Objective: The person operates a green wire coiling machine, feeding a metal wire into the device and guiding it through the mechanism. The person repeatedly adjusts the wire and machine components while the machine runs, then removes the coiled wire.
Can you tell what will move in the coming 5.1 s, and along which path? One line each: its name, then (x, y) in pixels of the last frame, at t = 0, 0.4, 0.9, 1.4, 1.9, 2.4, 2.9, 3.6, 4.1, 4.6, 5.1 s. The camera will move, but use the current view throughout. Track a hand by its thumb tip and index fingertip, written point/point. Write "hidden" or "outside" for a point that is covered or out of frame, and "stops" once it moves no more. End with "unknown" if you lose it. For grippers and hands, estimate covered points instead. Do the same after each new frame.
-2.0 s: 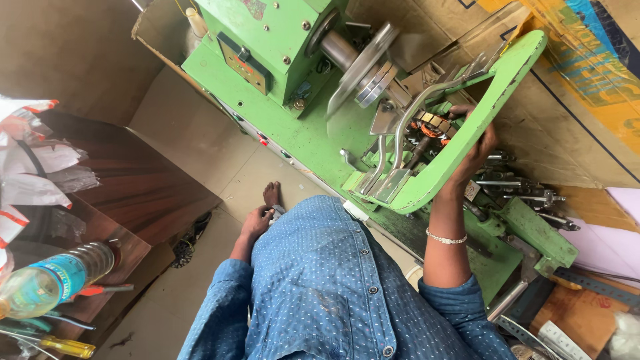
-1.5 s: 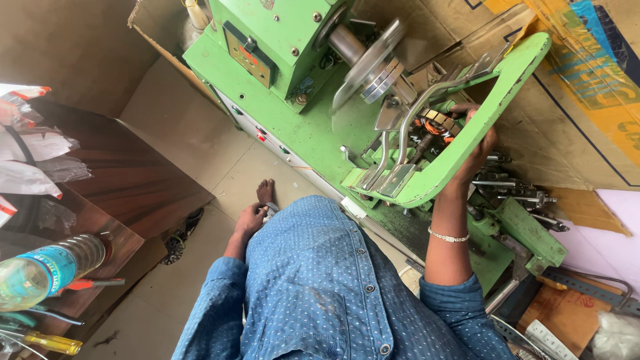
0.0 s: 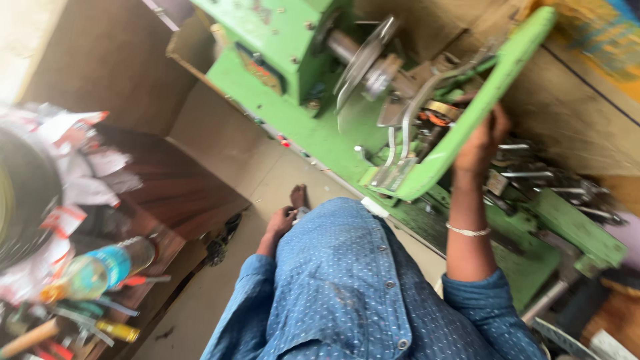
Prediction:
curved metal winding flyer arm: (364, 60) (364, 60) (364, 60) (364, 60) (364, 60) (364, 60) (408, 52) (346, 93) (339, 94) (347, 103) (338, 90)
steel lever handle: (540, 302) (540, 302) (540, 302) (540, 302) (540, 302) (540, 302) (540, 302) (589, 318) (606, 294) hidden hidden
left hand: (300, 208)/(297, 206) (298, 208)/(296, 206) (300, 207)/(298, 206) (302, 203)/(299, 206) (294, 183)/(306, 188) (313, 144)/(329, 139) (479, 44)/(461, 36) (369, 211)/(385, 177) (374, 209)/(380, 174) (380, 209)/(383, 175) (370, 165)/(368, 139)
right hand: (491, 101)/(466, 101) (487, 98)/(462, 99) (488, 98)/(465, 98) (492, 99)/(468, 101) (494, 98)/(489, 95) (500, 107)/(486, 97) (519, 126)/(514, 117) (622, 336)/(612, 339) outside (434, 106)/(439, 98) (441, 106)/(443, 93)

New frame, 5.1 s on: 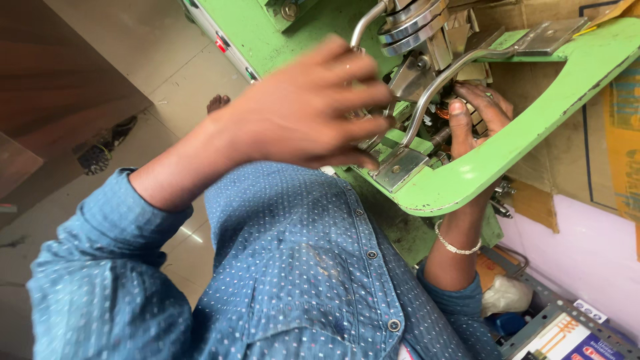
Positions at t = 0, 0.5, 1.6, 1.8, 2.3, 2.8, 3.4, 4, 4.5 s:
copper-wound stator core: (466, 114) (470, 127) (464, 117) (462, 118) (466, 114) (467, 116) (464, 117) (471, 124) (471, 124)
curved metal winding flyer arm: (364, 25) (351, 67) stops
left hand: (360, 155)/(369, 117) (426, 112)/(442, 90) (431, 101)/(443, 69) (431, 104)/(442, 74) (418, 109)/(429, 88) (426, 118)/(434, 89) (415, 107)/(415, 101) (411, 101)/(416, 90) (380, 111)/(395, 65)
right hand: (456, 105)/(464, 90) (463, 112)/(469, 96) (459, 110)/(462, 97) (463, 115)/(464, 102) (479, 125)/(476, 107) (493, 130)/(487, 106) (491, 138)/(487, 109) (484, 139)/(487, 108) (489, 276)/(482, 277)

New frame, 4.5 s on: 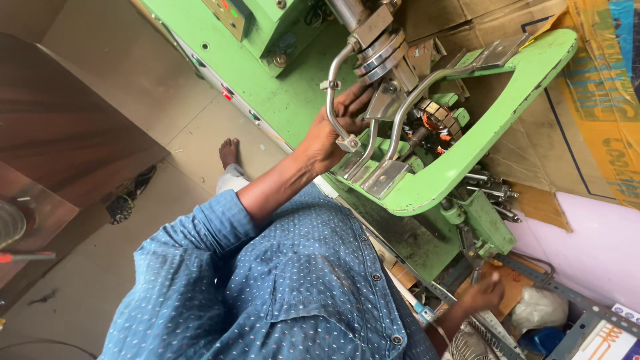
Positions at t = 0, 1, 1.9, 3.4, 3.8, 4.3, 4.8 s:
copper-wound stator core: (439, 122) (439, 122) (428, 111) (423, 122) (434, 124) (426, 125) (429, 122)
left hand: (358, 120)/(365, 81) (346, 110)/(367, 77) (348, 127)/(365, 79) (344, 182)/(348, 165) (345, 198)/(358, 187) (346, 200)/(368, 172) (343, 200)/(364, 173)
right hand: (501, 266)/(496, 271) (490, 277)/(485, 273) (442, 110)/(454, 78) (454, 167)/(453, 151) (413, 150)/(417, 132) (412, 132)/(424, 102) (410, 134)/(414, 122)

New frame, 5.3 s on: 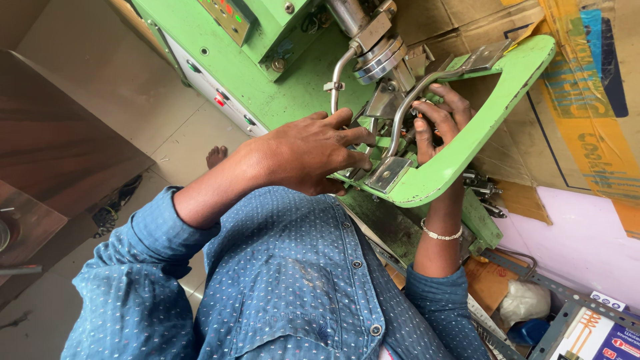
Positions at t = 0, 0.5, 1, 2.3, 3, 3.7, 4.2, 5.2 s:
curved metal winding flyer arm: (335, 85) (335, 84) (336, 80) (330, 82) (372, 25) stops
left hand: (340, 197)/(368, 166) (343, 191)/(372, 156) (337, 174)/(346, 158) (333, 161)/(348, 144) (222, 121)/(224, 115) (228, 122)/(214, 106) (211, 159)/(189, 137) (228, 173)/(225, 165)
right hand: (416, 117)/(419, 103) (455, 95)/(438, 90) (457, 99)/(441, 87) (434, 133)/(427, 122) (432, 128)/(444, 112) (415, 146)/(422, 124) (415, 134)/(423, 124) (426, 133)/(428, 126)

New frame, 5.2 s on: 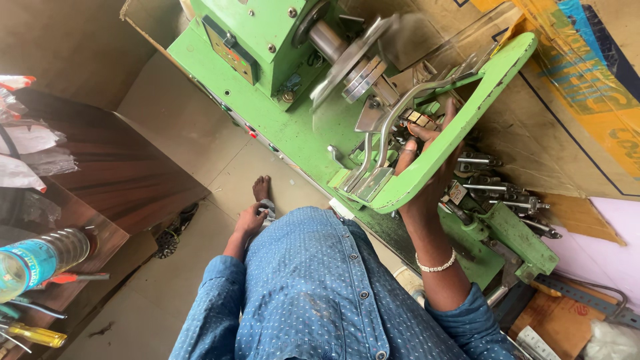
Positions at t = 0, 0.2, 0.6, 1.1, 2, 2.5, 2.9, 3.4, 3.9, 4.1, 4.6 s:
left hand: (269, 210)/(266, 203) (269, 210)/(267, 202) (268, 209)/(268, 202) (273, 202)/(273, 197) (270, 210)/(269, 205) (268, 210)/(268, 206) (268, 205)/(265, 206) (266, 202)/(264, 205) (256, 203)/(255, 208) (263, 210)/(261, 209) (308, 199)/(323, 214)
right hand: (410, 143)/(413, 137) (409, 143)/(413, 135) (402, 146)/(411, 133) (407, 146)/(413, 130) (394, 146)/(416, 125) (397, 148)/(416, 129) (411, 149)/(419, 128) (429, 143)/(421, 127) (425, 151)/(415, 138) (441, 148)/(443, 124) (440, 151)/(440, 135)

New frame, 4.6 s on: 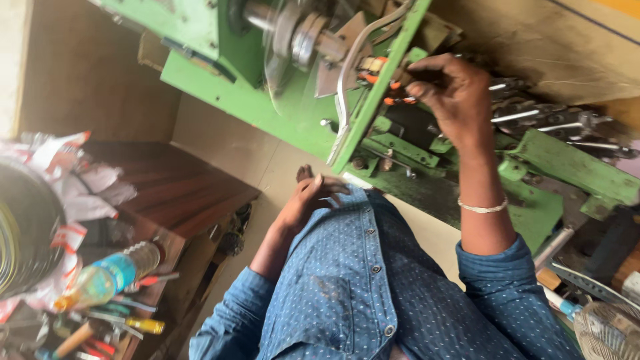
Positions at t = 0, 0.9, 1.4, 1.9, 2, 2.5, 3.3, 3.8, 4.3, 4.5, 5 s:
copper-wound stator core: (385, 77) (394, 80) (392, 78) (395, 81) (394, 78) (400, 78) (402, 82) (396, 80) (392, 81) (404, 81) (404, 81)
left hand: (315, 178)/(339, 188) (327, 163)/(348, 181) (328, 165)/(340, 178) (334, 166)/(345, 176) (335, 167)/(346, 175) (338, 167)/(348, 178) (335, 166)/(342, 175) (333, 166)/(342, 175) (330, 164)/(341, 174) (334, 164)/(346, 175) (338, 165)/(347, 178)
right hand: (409, 87)/(414, 69) (414, 73)/(416, 66) (410, 71)/(409, 59) (407, 114)/(409, 93) (408, 115)/(408, 92) (411, 110)/(406, 90) (426, 112)/(418, 72) (417, 103)/(405, 72) (415, 110)/(406, 69) (468, 136)/(494, 104) (444, 273)/(459, 277)

